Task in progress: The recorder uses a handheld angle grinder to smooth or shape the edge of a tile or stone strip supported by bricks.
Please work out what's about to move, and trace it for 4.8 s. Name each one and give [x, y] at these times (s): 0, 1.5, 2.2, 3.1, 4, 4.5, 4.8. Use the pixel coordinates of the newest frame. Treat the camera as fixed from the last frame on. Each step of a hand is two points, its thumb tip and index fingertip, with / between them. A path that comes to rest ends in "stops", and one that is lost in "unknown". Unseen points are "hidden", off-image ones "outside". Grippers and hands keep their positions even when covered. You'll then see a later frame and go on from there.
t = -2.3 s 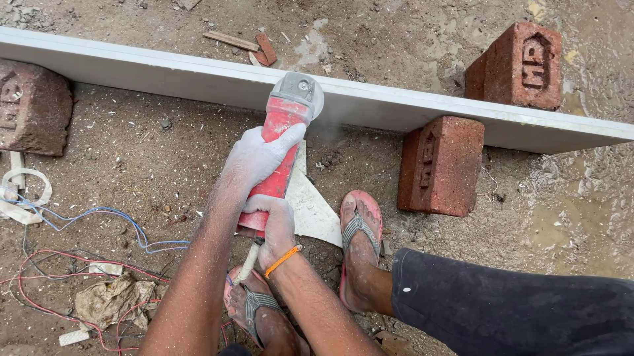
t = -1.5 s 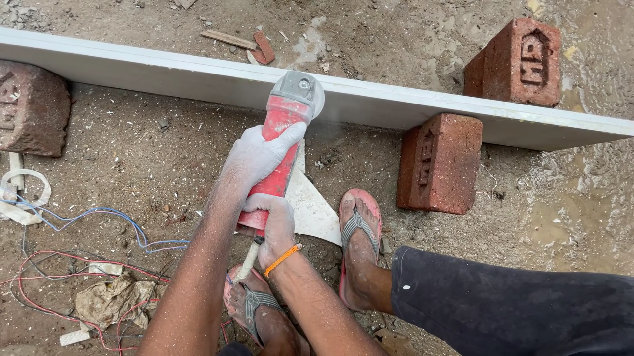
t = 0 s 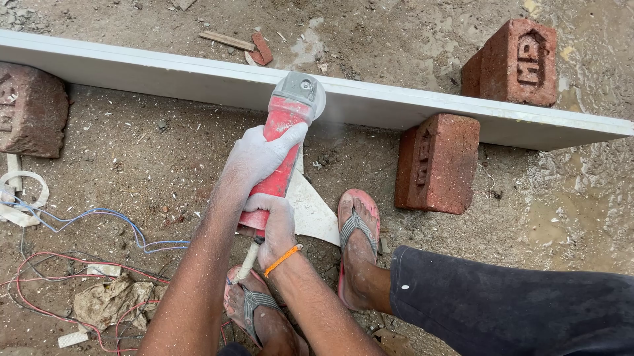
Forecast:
red angle grinder: [280, 153] [282, 153] [266, 152] [273, 151] stops
left hand: [303, 131]/[286, 142] [305, 131]/[291, 142] [285, 129]/[276, 145] [291, 129]/[279, 143] [291, 127]/[280, 140] stops

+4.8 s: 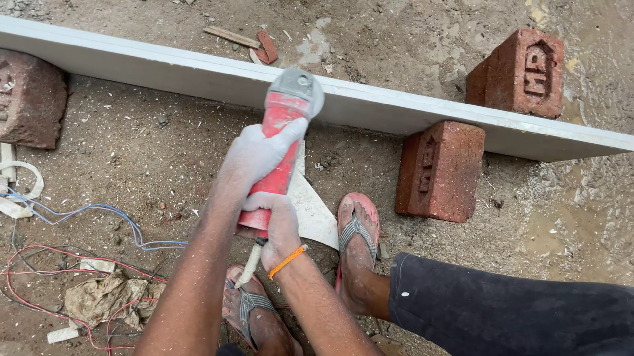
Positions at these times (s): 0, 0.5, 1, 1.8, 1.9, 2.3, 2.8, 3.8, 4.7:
red angle grinder: [279, 150] [281, 152] [282, 152] [228, 148] [227, 149] [258, 154] [253, 152] [234, 152] [204, 144]
left hand: [299, 125]/[284, 143] [304, 127]/[285, 144] [304, 129]/[286, 143] [245, 117]/[244, 138] [241, 118]/[242, 138] [275, 128]/[276, 140] [267, 127]/[266, 137] [253, 128]/[254, 139] [215, 112]/[223, 128]
right hand: [245, 202]/[238, 197] [249, 201]/[242, 195] [251, 201]/[243, 194] [213, 204]/[211, 200] [211, 207]/[208, 203] [231, 205]/[225, 199] [221, 209]/[215, 200] [216, 210]/[208, 203] [194, 203]/[191, 199]

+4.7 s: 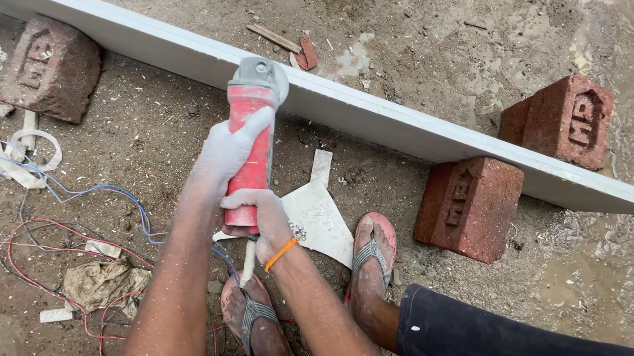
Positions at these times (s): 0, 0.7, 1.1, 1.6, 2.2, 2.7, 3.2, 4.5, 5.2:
red angle grinder: [251, 144] [257, 148] [257, 148] [250, 148] [262, 150] [294, 161] [244, 144] [238, 142] [332, 173]
left hand: [269, 115]/[270, 131] [277, 120]/[276, 138] [280, 120]/[277, 138] [268, 118]/[269, 136] [285, 124]/[284, 143] [315, 143]/[306, 157] [263, 116]/[261, 135] [259, 112]/[259, 133] [358, 151]/[343, 163]
right hand: [231, 202]/[228, 197] [237, 205]/[232, 200] [237, 205]/[232, 199] [229, 204]/[225, 198] [244, 205]/[238, 199] [256, 209]/[252, 202] [212, 201]/[207, 196] [220, 196]/[216, 192] [302, 219]/[296, 208]

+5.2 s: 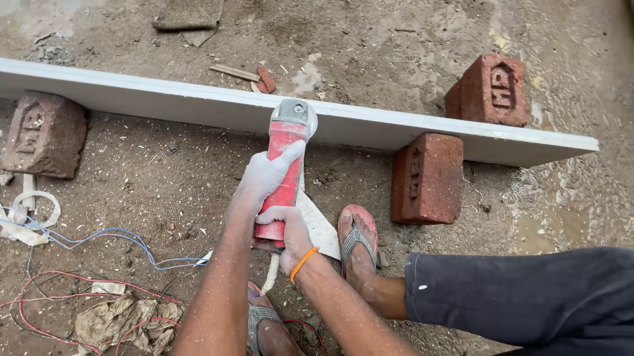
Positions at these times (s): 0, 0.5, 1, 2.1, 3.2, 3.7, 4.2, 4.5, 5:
left hand: [301, 148]/[295, 164] [307, 144]/[301, 161] [309, 146]/[300, 163] [310, 148]/[300, 163] [291, 140]/[296, 156] [300, 140]/[301, 162] [306, 140]/[306, 164] stops
right hand: [264, 216]/[258, 209] [270, 211]/[265, 204] [269, 212]/[263, 202] [270, 213]/[263, 202] [261, 215]/[255, 210] [267, 213]/[262, 207] [271, 212]/[266, 203] stops

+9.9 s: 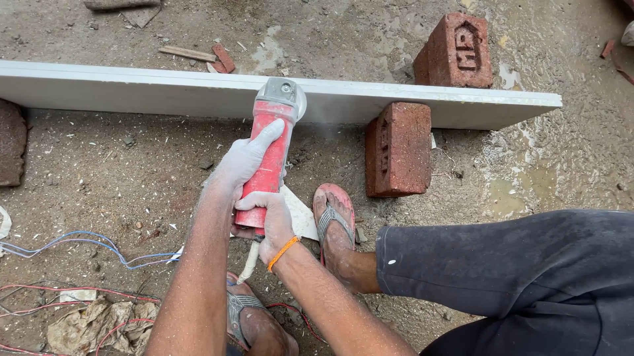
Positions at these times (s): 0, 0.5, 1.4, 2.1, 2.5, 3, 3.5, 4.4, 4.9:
red angle grinder: [266, 156] [266, 156] [269, 157] [251, 153] [255, 151] [248, 152] [257, 151] stops
left hand: [278, 125]/[282, 152] [280, 126]/[282, 151] [282, 127]/[284, 152] [262, 124]/[268, 148] [268, 120]/[272, 148] [260, 122]/[266, 147] [268, 122]/[272, 149] [277, 122]/[279, 150] [273, 118]/[277, 147]
right hand: [244, 203]/[241, 193] [245, 202]/[240, 193] [245, 203]/[242, 191] [231, 204]/[226, 200] [236, 202]/[231, 195] [231, 202]/[227, 197] [238, 201]/[233, 192] stops

